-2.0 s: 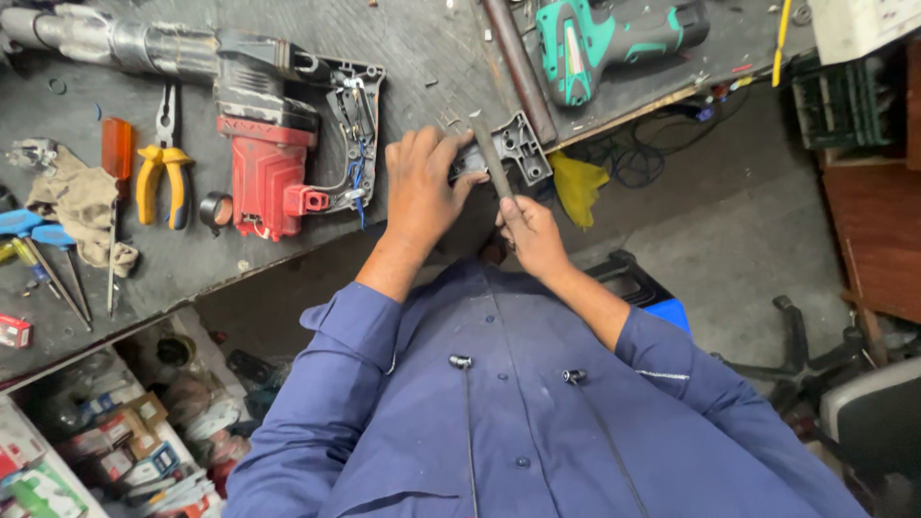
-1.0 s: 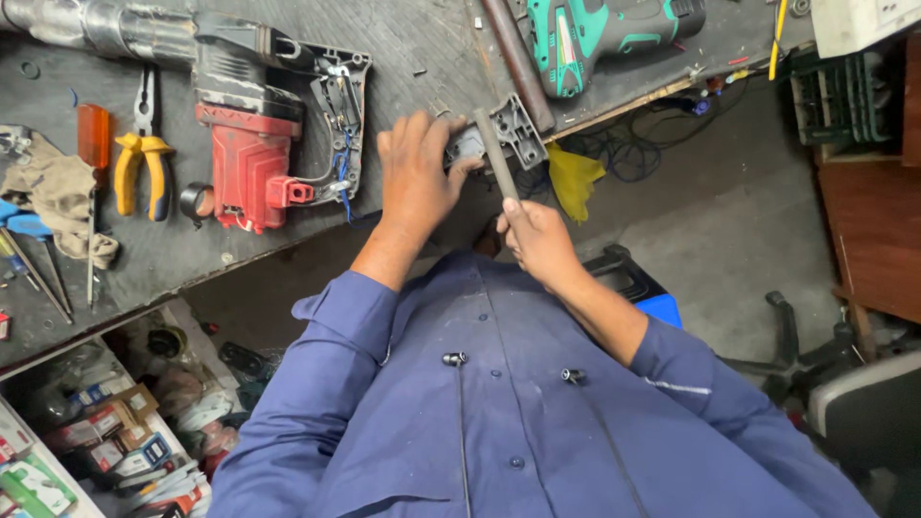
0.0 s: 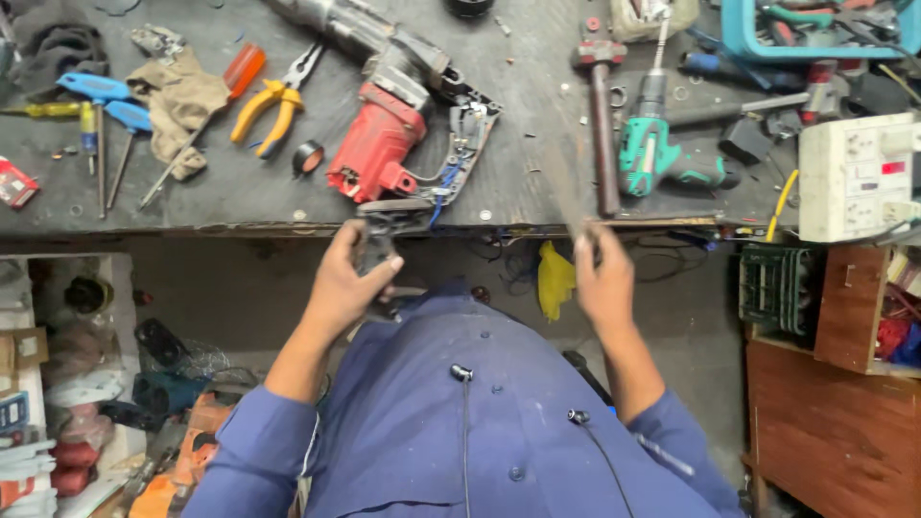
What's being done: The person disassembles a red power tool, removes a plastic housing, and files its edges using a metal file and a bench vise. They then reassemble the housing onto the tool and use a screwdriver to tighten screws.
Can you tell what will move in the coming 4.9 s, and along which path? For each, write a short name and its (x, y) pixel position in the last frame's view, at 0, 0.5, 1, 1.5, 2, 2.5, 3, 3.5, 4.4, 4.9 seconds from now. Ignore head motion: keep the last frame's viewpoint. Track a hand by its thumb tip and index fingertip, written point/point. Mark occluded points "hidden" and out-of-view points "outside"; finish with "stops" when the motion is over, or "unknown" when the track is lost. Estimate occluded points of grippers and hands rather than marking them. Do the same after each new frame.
flat metal file: (567, 190) (571, 117) stops
grey plastic handle housing half: (380, 248) (367, 230) (380, 192) (341, 129) (309, 134) (313, 126) (310, 128) (322, 134) (349, 131) (352, 125)
left hand: (402, 259)/(387, 246) (373, 256)/(362, 218) (373, 234)/(369, 180) (365, 172)/(335, 130) (341, 175)/(306, 139) (342, 168)/(310, 132) (337, 169)/(304, 133) (351, 174)/(312, 137) (378, 157)/(330, 118) (373, 162)/(342, 112)
right hand: (579, 239)/(586, 219) (373, 278)/(382, 245) (442, 202)/(444, 194) (484, 167)/(471, 128) (477, 168)/(479, 131) (475, 171)/(480, 141) (474, 170)/(468, 139) (501, 153)/(514, 117) (484, 144)/(459, 152) (486, 143)/(458, 153)

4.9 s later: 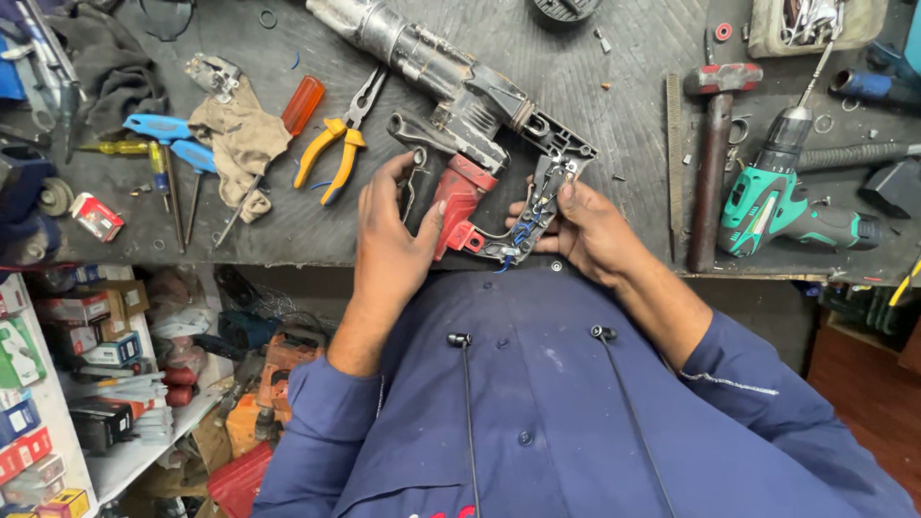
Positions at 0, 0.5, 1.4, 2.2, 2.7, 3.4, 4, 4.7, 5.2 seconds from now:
grey plastic handle housing half: (419, 170) (543, 172) (544, 187) (551, 192) (552, 194) (550, 199) (529, 233) stops
red and silver hammer drill: (472, 129) (470, 133) (472, 149) (465, 137) (467, 137) (477, 123) (494, 117) (487, 109) (478, 109)
left hand: (440, 209)/(408, 157) (540, 232)/(525, 153) (493, 286)/(502, 209) (477, 245)/(411, 170) (477, 246)/(414, 171) (491, 191)/(468, 131) (603, 143)/(558, 151) (592, 149)/(566, 152) (596, 146)/(567, 151)
right hand: (566, 182)/(532, 183) (555, 178)/(525, 176) (552, 190)/(528, 179) (546, 172)/(540, 162) (547, 173)/(540, 164) (550, 171)/(544, 179) (532, 193)/(529, 196) (534, 190)/(527, 192) (535, 193)/(529, 201)

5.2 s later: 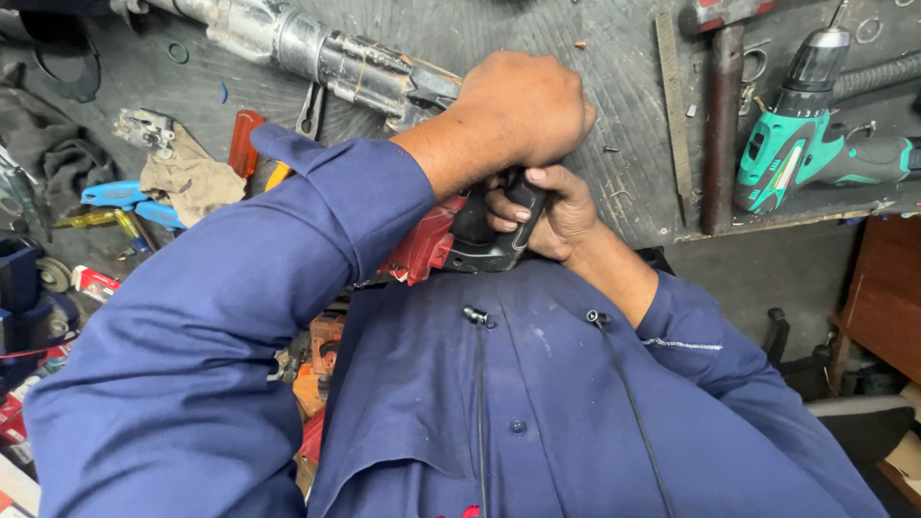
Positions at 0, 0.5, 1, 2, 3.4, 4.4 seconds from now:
grey plastic handle housing half: (524, 219) (522, 219) (524, 221) (530, 207) (550, 194) (534, 197)
red and silver hammer drill: (429, 115) (431, 114) (430, 116) (432, 107) (469, 170) (448, 178)
yellow-handled pliers: (299, 141) (299, 141) (299, 141) (299, 141) (300, 155) (250, 209)
left hand: (580, 110)/(549, 117) (581, 108)/(549, 115) (583, 108)/(550, 115) (613, 82)/(559, 92) (352, 199)/(299, 161) (347, 270)/(334, 265)
right hand: (519, 177)/(515, 185) (518, 169)/(513, 184) (521, 172)/(511, 182) (534, 176)/(516, 166) (532, 258)/(514, 235) (502, 252)/(493, 242)

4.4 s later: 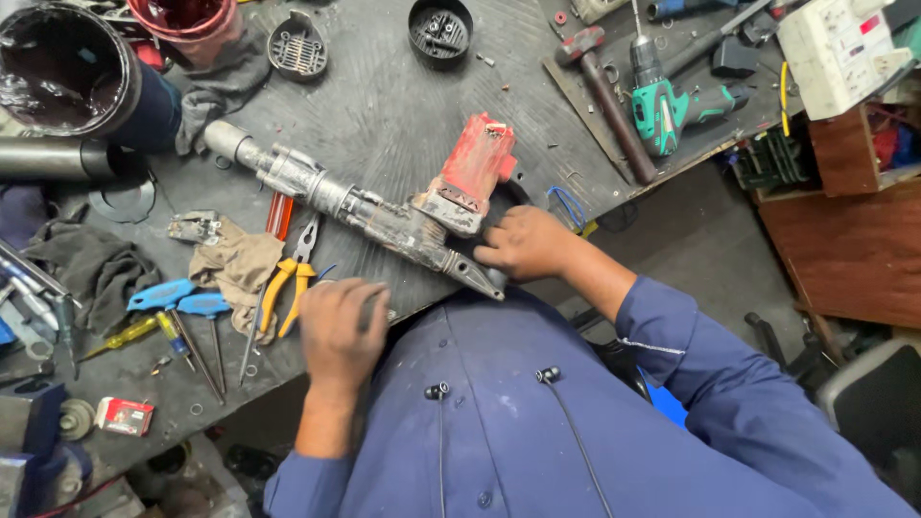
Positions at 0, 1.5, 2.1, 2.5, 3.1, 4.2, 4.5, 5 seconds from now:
grey plastic handle housing half: (509, 209) (488, 165) (484, 177) (486, 171) (488, 180) (507, 192) (501, 192) hidden
red and silver hammer drill: (439, 219) (415, 190) (425, 189) (423, 190) (411, 184) (431, 206) (393, 204) (390, 202)
left hand: (384, 291)/(375, 282) (461, 220)/(455, 207) (499, 264)/(491, 259) (503, 260)/(490, 252) (457, 197)/(443, 189) (480, 89)/(469, 82) (525, 169)/(519, 159) (518, 178)/(519, 170)
right hand: (502, 265)/(492, 256) (480, 219)/(478, 215) (479, 225)/(478, 220) (478, 228)/(480, 222) (483, 231)/(478, 225) (477, 243)/(475, 231) (471, 257)/(468, 249) (462, 247)/(456, 238)

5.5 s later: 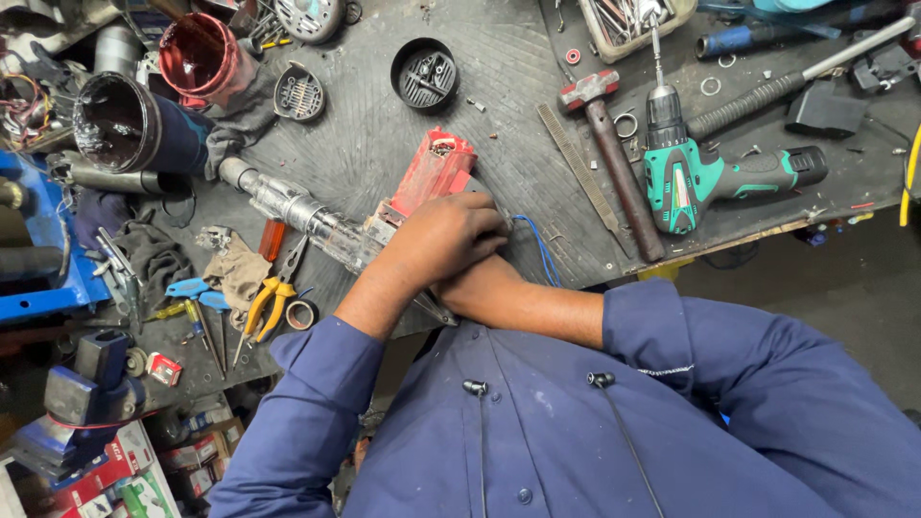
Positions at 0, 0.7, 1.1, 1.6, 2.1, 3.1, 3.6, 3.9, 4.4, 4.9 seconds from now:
grey plastic handle housing half: hidden hidden hidden (503, 232) (505, 234) (486, 253) (488, 247) (492, 242) (489, 236) (469, 263)
red and silver hammer drill: (381, 230) (387, 234) (391, 233) (410, 251) (413, 252) (393, 236) (392, 233) (395, 231) (397, 233) (391, 226)
left hand: (500, 246)/(497, 233) (495, 247)/(504, 238) (502, 239)/(510, 213) (429, 70)/(433, 72) (449, 68)/(447, 74) (467, 259)/(467, 251) (472, 244)/(460, 245) (479, 250)/(466, 249) (491, 249)/(471, 249) (418, 257)/(420, 245)
right hand: (444, 287)/(440, 276) (450, 289)/(443, 277) (459, 293)/(443, 281) (464, 296)/(463, 288) (457, 294)/(460, 287) (504, 270)/(497, 263) (500, 278)/(488, 263) (503, 280)/(488, 266) (682, 182)/(702, 153) (679, 186)/(691, 160)

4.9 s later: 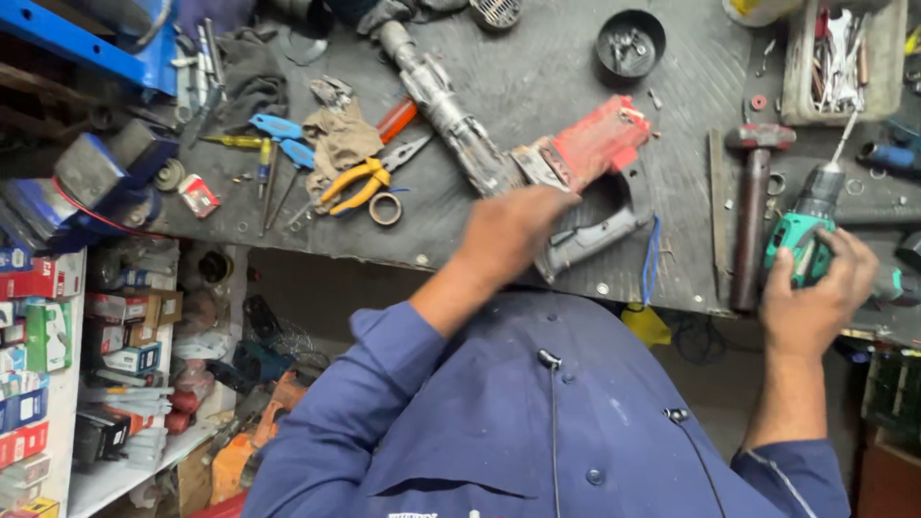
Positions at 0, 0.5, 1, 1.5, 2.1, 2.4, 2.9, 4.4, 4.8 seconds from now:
grey plastic handle housing half: (593, 239) (592, 239) (592, 243) (594, 240) (595, 238) (594, 241) (602, 238) (618, 233) (611, 232)
orange-handled screwdriver: (389, 129) (394, 110) (284, 93) (513, 274) (538, 309) (549, 302) (576, 315) (607, 338) (611, 350)
beige rag: (341, 140) (321, 125) (341, 142) stops
left hand: (544, 211)/(554, 201) (393, 121)/(375, 110) (340, 118)/(228, 41) (521, 292)/(487, 247) (542, 318)/(538, 298) (541, 316)/(563, 286) (563, 293)/(582, 275) (629, 348)/(623, 308) (610, 312)/(630, 308)
right hand: (784, 262)/(815, 244) (607, 261)/(606, 249) (552, 293)/(579, 255) (537, 282)/(567, 246) (537, 282)/(568, 239) (542, 281)/(563, 240) (570, 253)/(551, 260) (563, 256)/(554, 274) (560, 256)/(560, 281)

